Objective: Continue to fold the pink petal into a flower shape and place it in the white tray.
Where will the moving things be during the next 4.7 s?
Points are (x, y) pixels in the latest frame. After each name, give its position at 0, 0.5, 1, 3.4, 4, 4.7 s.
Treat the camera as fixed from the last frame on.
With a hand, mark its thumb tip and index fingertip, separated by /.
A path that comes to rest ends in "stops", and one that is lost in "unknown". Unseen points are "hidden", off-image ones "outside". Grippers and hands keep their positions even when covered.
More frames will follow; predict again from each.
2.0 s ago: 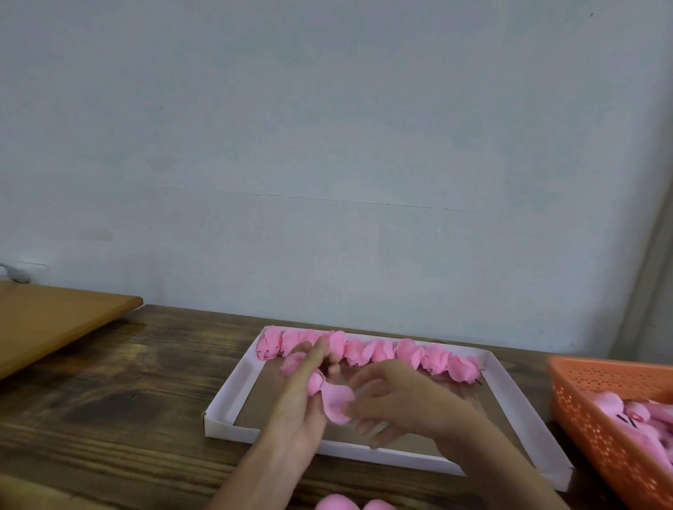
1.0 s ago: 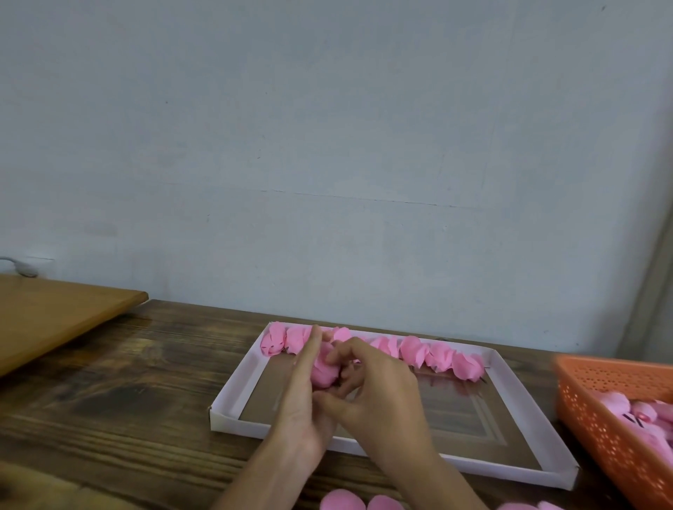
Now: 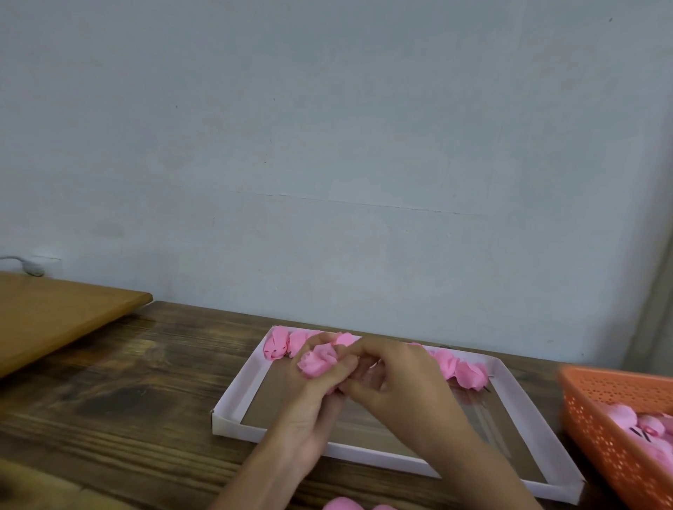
pink rose bud: (319, 362) (321, 366) (346, 378) (302, 369) (304, 369) (310, 368)
pink five-lobed petal sheet: (354, 506) (354, 506) (354, 506) (338, 469) (366, 389) (353, 403)
left hand: (362, 362)/(345, 339) (371, 365)/(348, 357) (378, 390)/(370, 361) (324, 339)/(322, 351) (322, 338)/(327, 353) (331, 329)/(329, 348)
right hand: (336, 384)/(337, 375) (368, 382)/(357, 382) (347, 389)/(333, 370) (346, 455)/(354, 447) (354, 383)/(365, 370) (361, 397)/(340, 392)

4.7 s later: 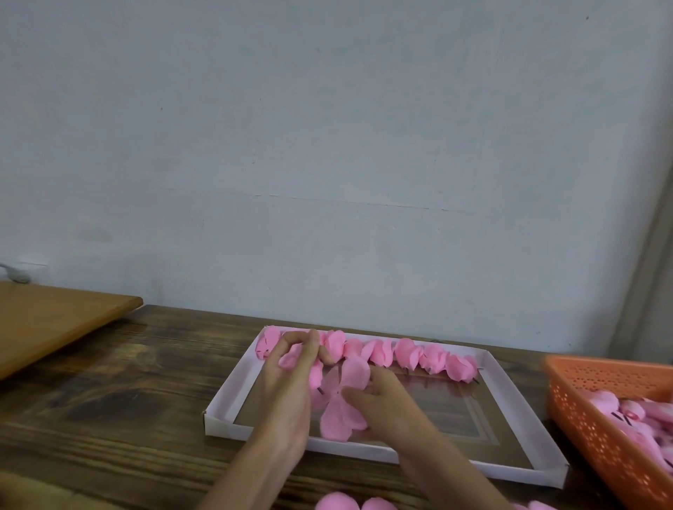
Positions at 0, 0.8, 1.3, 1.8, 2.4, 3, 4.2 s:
pink rose bud: (300, 365) (300, 362) (309, 356) (319, 356) (345, 347) (331, 363) (350, 348)
pink five-lobed petal sheet: (342, 397) (331, 396) (335, 390) (338, 392) (336, 374) (337, 384) (334, 368)
left hand: (320, 326)/(319, 345) (323, 333)/(321, 344) (332, 333)/(324, 315) (349, 343)/(336, 326) (330, 358)/(320, 342) (323, 349)/(326, 348) (324, 352)/(328, 344)
right hand: (352, 393)/(331, 389) (334, 383)/(309, 386) (321, 377)/(311, 361) (325, 376)/(320, 356) (339, 362)/(342, 343) (327, 372)/(328, 354) (340, 358)/(341, 343)

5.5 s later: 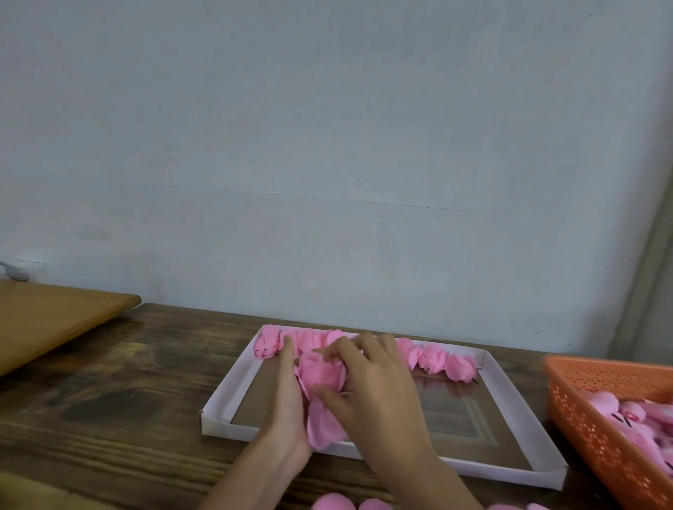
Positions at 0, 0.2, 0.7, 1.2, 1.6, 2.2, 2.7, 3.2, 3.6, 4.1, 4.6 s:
pink rose bud: (320, 374) (308, 377) (298, 373) (299, 366) (313, 369) (304, 361) (299, 364) stops
pink five-lobed petal sheet: (323, 405) (318, 406) (305, 393) (308, 386) (313, 376) (320, 381) (311, 370) (305, 366) (308, 367) (303, 364) (299, 365)
left hand: (295, 335)/(325, 351) (295, 340)/(331, 354) (280, 335)/(312, 351) (278, 328)/(321, 340) (306, 324)/(339, 342) (321, 334)/(331, 343) (295, 326)/(314, 324) (289, 326)/(307, 328) (293, 323)/(306, 333) (294, 322)/(307, 330) (285, 324)/(303, 330)
right hand: (316, 395)/(321, 363) (315, 379)/(313, 363) (295, 408)/(293, 402) (303, 395)/(302, 387) (312, 384)/(324, 381) (305, 388)/(345, 366) (316, 379)/(339, 353) (303, 375)/(319, 351) (309, 370)/(316, 350) (304, 366)/(319, 346) (313, 394)/(313, 362)

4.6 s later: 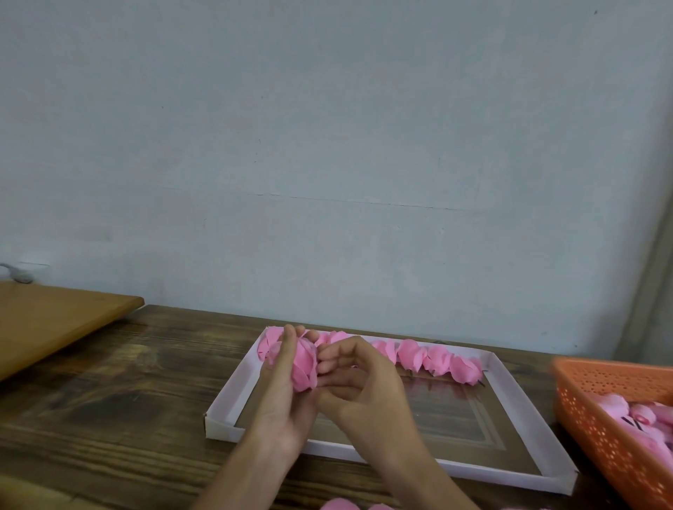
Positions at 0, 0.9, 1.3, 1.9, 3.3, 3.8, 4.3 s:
pink rose bud: (302, 364) (302, 367) (308, 366) (311, 357) (349, 374) (348, 377) (317, 362)
pink five-lobed petal sheet: (304, 368) (305, 370) (310, 369) (312, 359) (349, 378) (348, 383) (318, 366)
left hand: (290, 326)/(307, 332) (282, 320)/(318, 338) (292, 323)/(328, 341) (359, 370)/(344, 342) (375, 398)/(374, 341) (374, 387)/(377, 360) (328, 348)/(342, 334)
right hand: (319, 397)/(318, 365) (311, 389)/(314, 378) (311, 389)/(321, 382) (324, 371)/(328, 373) (348, 370)/(339, 353) (366, 333)/(345, 356) (309, 394)/(328, 357)

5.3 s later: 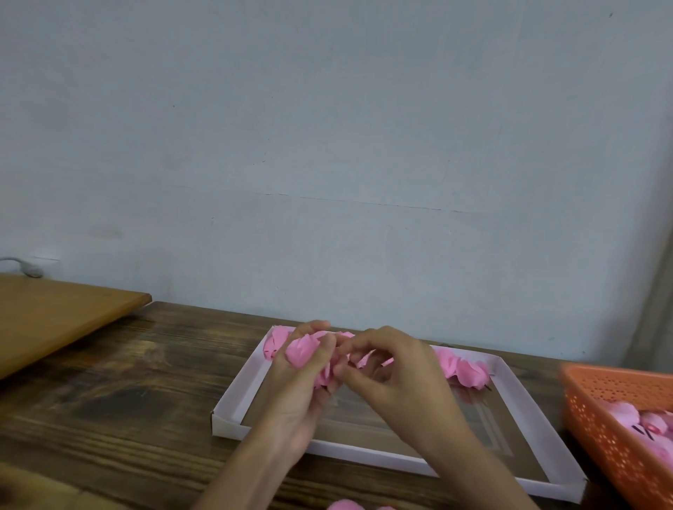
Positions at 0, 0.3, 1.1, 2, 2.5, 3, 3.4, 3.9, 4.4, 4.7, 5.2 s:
pink rose bud: (311, 356) (326, 363) (337, 366) (332, 360) (331, 361) (326, 361) (339, 369) (339, 371) (339, 365) (316, 359) (323, 358)
pink five-lobed petal sheet: (312, 360) (327, 366) (337, 368) (332, 362) (331, 363) (326, 363) (339, 371) (339, 373) (339, 367) (316, 361) (323, 360)
left hand: (342, 330)/(335, 324) (346, 330)/(348, 325) (387, 381)/(369, 333) (374, 368)/(354, 329) (367, 366)/(351, 311) (367, 365)/(350, 330) (379, 381)/(357, 349) (354, 360)/(360, 351) (369, 359)/(361, 346) (346, 347)/(330, 325) (360, 344)/(344, 333)
right hand: (336, 368)/(340, 361) (343, 360)/(352, 364) (349, 361)/(359, 367) (338, 385)/(369, 351) (331, 394)/(344, 361) (327, 389)/(329, 370) (341, 390)/(325, 355) (338, 393)/(321, 366) (331, 390)/(315, 362) (326, 360)/(331, 356) (327, 381)/(321, 378)

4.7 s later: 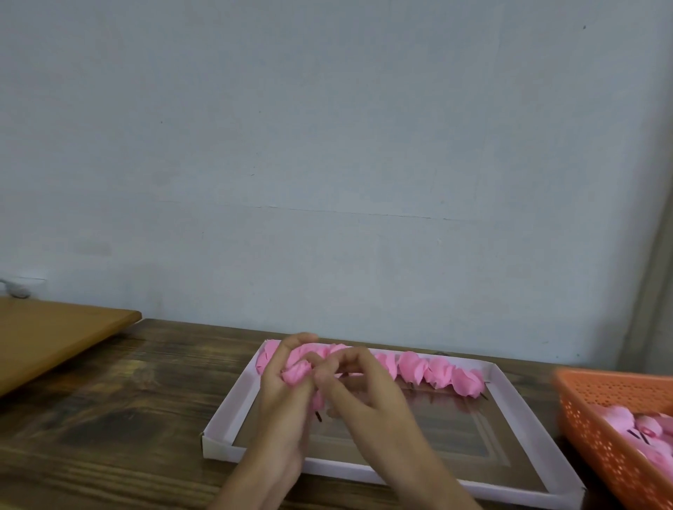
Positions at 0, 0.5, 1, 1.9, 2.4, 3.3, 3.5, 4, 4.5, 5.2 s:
pink rose bud: (303, 379) (312, 376) (305, 385) (300, 386) (306, 375) (298, 374) (272, 366) (265, 377) stops
pink five-lobed petal sheet: (303, 381) (312, 378) (307, 391) (302, 392) (306, 377) (299, 376) (272, 367) (265, 378) stops
left hand: (337, 361)/(320, 339) (350, 358)/(334, 347) (324, 344)/(314, 368) (315, 339)/(309, 361) (353, 371)/(329, 355) (299, 323)/(305, 324) (205, 337)/(207, 325) (232, 340)/(236, 338) unknown
right hand: (316, 376)/(321, 372) (319, 397)/(313, 394) (309, 387)/(305, 409) (311, 396)/(304, 416) (334, 394)/(294, 369) (294, 398)/(300, 381) (276, 379)/(281, 375) (289, 320)/(314, 343) unknown

